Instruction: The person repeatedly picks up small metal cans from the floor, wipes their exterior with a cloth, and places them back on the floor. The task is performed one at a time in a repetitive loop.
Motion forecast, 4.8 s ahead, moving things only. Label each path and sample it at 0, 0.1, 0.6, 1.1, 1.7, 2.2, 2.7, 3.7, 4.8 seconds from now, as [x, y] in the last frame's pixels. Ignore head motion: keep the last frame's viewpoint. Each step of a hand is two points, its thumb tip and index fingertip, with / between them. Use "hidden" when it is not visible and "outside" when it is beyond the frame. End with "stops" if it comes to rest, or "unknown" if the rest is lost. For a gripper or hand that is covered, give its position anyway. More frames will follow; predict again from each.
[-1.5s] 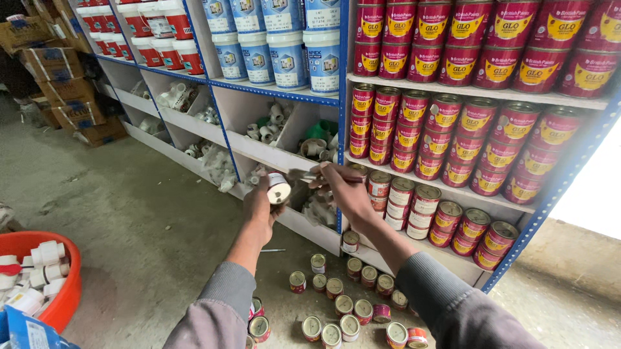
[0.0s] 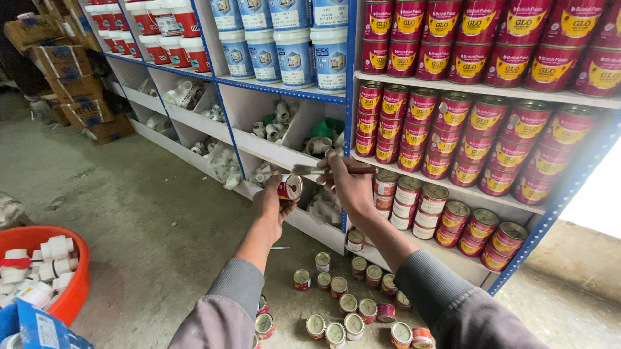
small red paint can: [289, 187] [287, 186] [282, 215] [267, 297] [261, 326] [254, 324] [254, 324] hidden hidden
small red paint can: [316, 327] [316, 327] [316, 327] [316, 327] [316, 327] [313, 329] [295, 242] [300, 208] [305, 209]
paintbrush with dark red handle: [325, 171] [327, 184] [303, 210] [279, 285] [281, 310] [325, 305] [317, 238] [324, 191] [333, 189]
left hand: [278, 174]/[283, 190] [276, 173]/[282, 190] [296, 220]/[286, 207] [267, 312]/[267, 294] [256, 319]/[263, 311] [304, 344]/[310, 323] [298, 260]/[297, 242] [305, 224]/[298, 199] [295, 216]/[307, 193]
right hand: [325, 155]/[313, 164] [311, 170]/[313, 181] [297, 209]/[290, 205] [268, 288]/[270, 290] [276, 307]/[274, 309] [319, 345]/[317, 314] [298, 232]/[308, 238] [324, 165]/[325, 190] [320, 174]/[334, 204]

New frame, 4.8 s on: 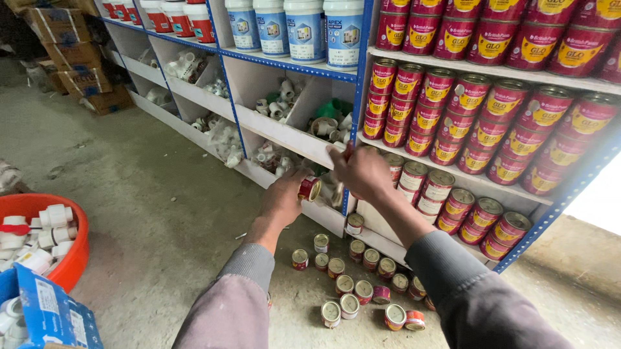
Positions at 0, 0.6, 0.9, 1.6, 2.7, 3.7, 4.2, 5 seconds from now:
small red paint can: [309, 189] [304, 182] [303, 180] [306, 177] [305, 176] [297, 164] [291, 160] [285, 164]
paintbrush with dark red handle: [339, 170] [329, 171] [338, 158] [336, 154] [348, 153] [343, 153] [342, 160] [341, 150]
left hand: [299, 196]/[312, 173] [299, 192]/[300, 167] [300, 190]/[300, 168] [311, 190]/[306, 168] [310, 189]/[302, 170] [307, 166]/[301, 168] [292, 159]/[290, 158] [274, 157]/[283, 164]
right hand: [327, 153]/[339, 185] [314, 154]/[329, 181] [346, 131]/[336, 159] [339, 127]/[333, 153] [354, 126]/[339, 151] [364, 122]/[344, 144] [338, 131]/[329, 159] [340, 133]/[325, 154]

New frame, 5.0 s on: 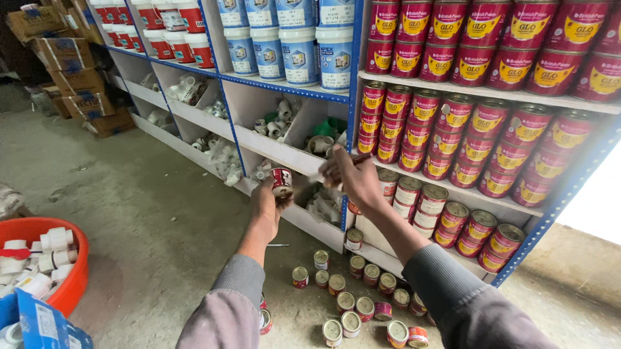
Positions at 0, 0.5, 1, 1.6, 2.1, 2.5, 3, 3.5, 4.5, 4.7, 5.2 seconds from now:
small red paint can: [281, 182] [283, 187] [277, 184] [283, 187] [281, 185] [282, 189] [277, 186] [280, 185] [286, 191] [285, 191] [263, 260]
paintbrush with dark red handle: [335, 169] [321, 167] [320, 189] [321, 170] [321, 193] [322, 175] [319, 184] [317, 185] [308, 195] [312, 206] [281, 269]
left hand: [271, 175]/[280, 182] [278, 175]/[277, 184] [284, 175]/[280, 188] [272, 175]/[280, 187] [272, 175]/[278, 188] [274, 174]/[274, 190] [262, 174]/[270, 192] [273, 171]/[274, 191] [289, 177]/[288, 188] [288, 178]/[282, 182] [270, 272]/[264, 250]
right hand: [332, 152]/[320, 173] [325, 151]/[313, 164] [311, 171]/[309, 189] [330, 150]/[315, 166] [317, 163]/[310, 188] [329, 156]/[320, 170] [315, 173]/[307, 190] [313, 175]/[308, 189] [307, 171]/[304, 198] [304, 192]/[313, 215] [267, 264]/[279, 276]

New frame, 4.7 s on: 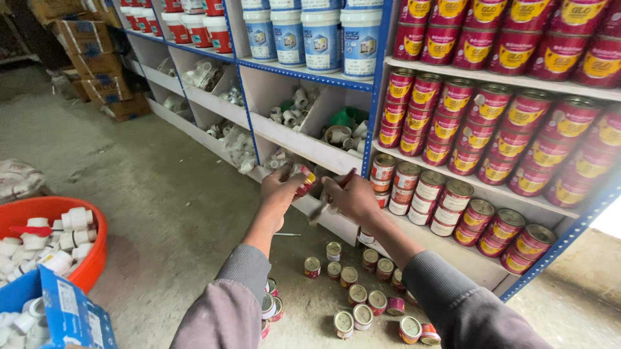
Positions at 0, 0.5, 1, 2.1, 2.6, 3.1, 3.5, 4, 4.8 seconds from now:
small red paint can: [302, 180] [276, 249] [245, 282] [246, 284] [246, 284] [246, 284] [246, 284] hidden hidden
small red paint can with white label: [343, 324] [343, 324] [343, 324] [343, 324] [343, 324] [335, 307] [329, 294] [350, 196] [371, 189]
paintbrush with dark red handle: [330, 197] [295, 258] [274, 277] [338, 303] [339, 286] [336, 317] [340, 274] [331, 207] [342, 201]
left hand: [306, 168]/[299, 171] [283, 261]/[278, 238] [246, 291]/[238, 269] [325, 307]/[325, 291] [312, 313]/[314, 302] [314, 325]/[318, 308] [319, 316]/[323, 297] [347, 203]/[339, 187] [354, 188]/[358, 182]
right hand: [322, 183]/[330, 206] [281, 253]/[292, 265] [268, 290]/[277, 290] [334, 308]/[341, 310] [334, 293]/[340, 297] outside/[335, 332] [325, 291]/[331, 286] [354, 178]/[355, 189] [365, 171]/[354, 183]

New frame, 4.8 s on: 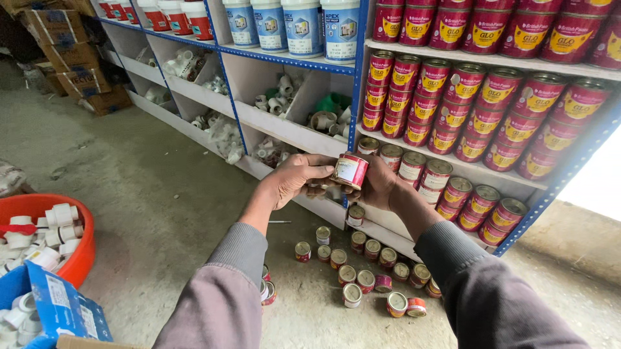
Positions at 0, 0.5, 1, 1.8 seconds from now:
small red paint can with white label: [350, 171] [341, 158] stops
paintbrush with dark red handle: [325, 184] [317, 156] [325, 163] [329, 165]
left hand: [335, 171]/[339, 165] [337, 160]/[332, 151] [332, 170]/[335, 152] [336, 168]/[335, 159]
right hand: [346, 155]/[336, 167] [344, 131]/[336, 153] [349, 133]/[339, 158] [359, 130]/[340, 159]

